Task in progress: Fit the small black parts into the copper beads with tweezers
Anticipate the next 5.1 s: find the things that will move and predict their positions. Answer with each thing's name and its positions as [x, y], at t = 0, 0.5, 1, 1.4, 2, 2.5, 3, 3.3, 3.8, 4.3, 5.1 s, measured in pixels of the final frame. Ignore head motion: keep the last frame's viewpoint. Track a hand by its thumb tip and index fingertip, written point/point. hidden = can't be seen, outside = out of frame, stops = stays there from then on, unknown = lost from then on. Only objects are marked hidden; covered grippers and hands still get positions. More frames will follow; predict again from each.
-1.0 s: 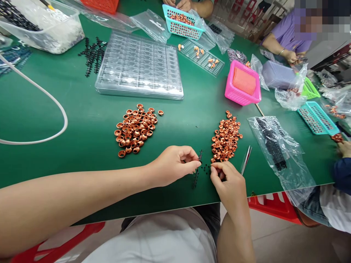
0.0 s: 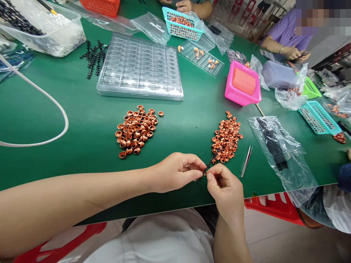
black plastic sprue strip: [206, 170] [200, 163] [199, 158] [199, 157] [204, 165] [199, 162] [199, 160] [199, 160] [202, 163] [202, 164] [198, 157]
left hand: [204, 175]/[207, 172] [197, 172]/[197, 174] [197, 168]/[194, 171] [197, 166]/[195, 168] [202, 171]/[201, 174] [199, 171]/[196, 173] [199, 168]/[195, 171] [200, 168]/[196, 171] [202, 173]/[199, 175] [201, 173]/[199, 176] [199, 167]/[195, 168]
right hand: [209, 175]/[208, 180] [203, 171]/[201, 174] [210, 170]/[208, 173] [206, 174]/[203, 177] [207, 175]/[204, 178] [204, 170]/[203, 172] [206, 177]/[203, 179] [210, 176]/[208, 176] [207, 179]/[205, 182] [205, 178]/[204, 182] [209, 176]/[206, 179]

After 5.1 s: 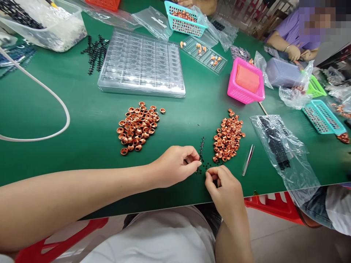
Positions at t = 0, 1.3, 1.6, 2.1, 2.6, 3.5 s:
right hand: [210, 174]/[207, 177] [212, 170]/[211, 173] [210, 171]/[206, 174] [214, 174]/[210, 174] [209, 177]/[205, 179] [208, 167]/[207, 168]

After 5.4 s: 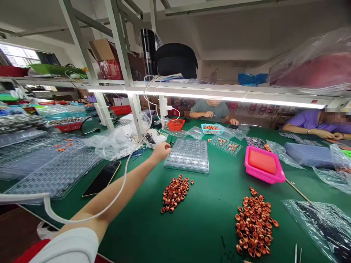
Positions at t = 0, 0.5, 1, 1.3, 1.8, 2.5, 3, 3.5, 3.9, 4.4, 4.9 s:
black plastic sprue strip: hidden hidden hidden hidden hidden outside outside outside outside outside [216, 227]
left hand: [174, 148]/[173, 146] [181, 151]/[177, 149] outside/[232, 251] [226, 237]/[228, 231] [225, 232]/[226, 227] [224, 232]/[225, 228] [226, 232]/[227, 230] [225, 236]/[228, 233] [235, 241]/[237, 260] [231, 261]/outside [225, 217]/[219, 214]

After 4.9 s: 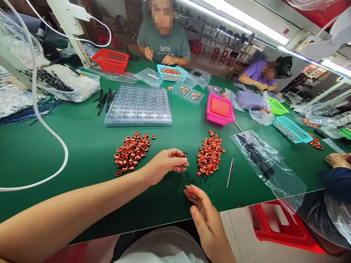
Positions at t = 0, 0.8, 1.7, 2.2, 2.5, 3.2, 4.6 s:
black plastic sprue strip: [182, 169] [191, 211] [191, 208] [192, 203] [193, 203] [195, 203] [197, 202]
left hand: [190, 160]/[184, 159] [206, 204]/[198, 195] [198, 195]/[195, 195] [199, 191]/[194, 192] [198, 188]/[193, 191] [198, 191]/[196, 194] [198, 188]/[194, 190]
right hand: [196, 206]/[193, 189] [207, 193]/[202, 192] [201, 194]/[199, 197] [207, 190]/[204, 193] [206, 189]/[205, 192] [202, 194]/[200, 197] [208, 193]/[205, 194]

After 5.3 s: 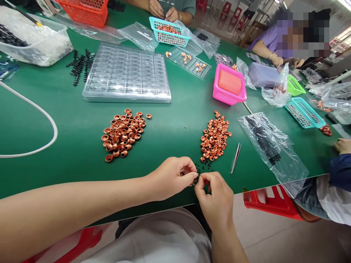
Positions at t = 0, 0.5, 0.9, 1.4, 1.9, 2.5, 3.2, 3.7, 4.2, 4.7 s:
black plastic sprue strip: [196, 187] [198, 187] [202, 190] [200, 187] [198, 187] [199, 187] [196, 181] stops
left hand: [197, 176]/[195, 178] [200, 175]/[196, 177] [203, 175]/[198, 176] [202, 179]/[200, 176] [200, 173]/[197, 173] [203, 172]/[198, 171] [200, 169]/[196, 169] [200, 168]/[196, 167] [203, 166]/[197, 166] [204, 165]/[199, 164]
right hand: [205, 177]/[203, 180] [214, 175]/[212, 178] [209, 183]/[205, 185] [205, 183]/[203, 187] [216, 176]/[214, 179] [217, 177]/[215, 178] [203, 179]/[200, 182] [211, 173]/[208, 176] [213, 176]/[209, 176] [203, 187]/[202, 192]

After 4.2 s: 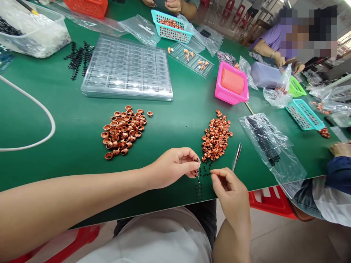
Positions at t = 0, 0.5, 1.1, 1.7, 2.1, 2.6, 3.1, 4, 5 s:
black plastic sprue strip: [199, 181] [198, 182] [200, 169] [197, 164] [198, 163] [201, 167] [200, 169] [199, 162] [197, 163]
left hand: [205, 166]/[198, 165] [207, 165]/[201, 164] [203, 178]/[198, 175] [199, 172]/[195, 172] [199, 169]/[196, 168] [201, 173]/[198, 173] [200, 174]/[198, 173] [201, 170]/[197, 170] [198, 170]/[195, 171]
right hand: [214, 176]/[210, 176] [204, 186]/[203, 192] [206, 175]/[203, 178] [211, 171]/[208, 173] [205, 173]/[204, 176] [206, 176]/[203, 179] [203, 175]/[202, 177] [214, 173]/[211, 173] [201, 175]/[199, 177]

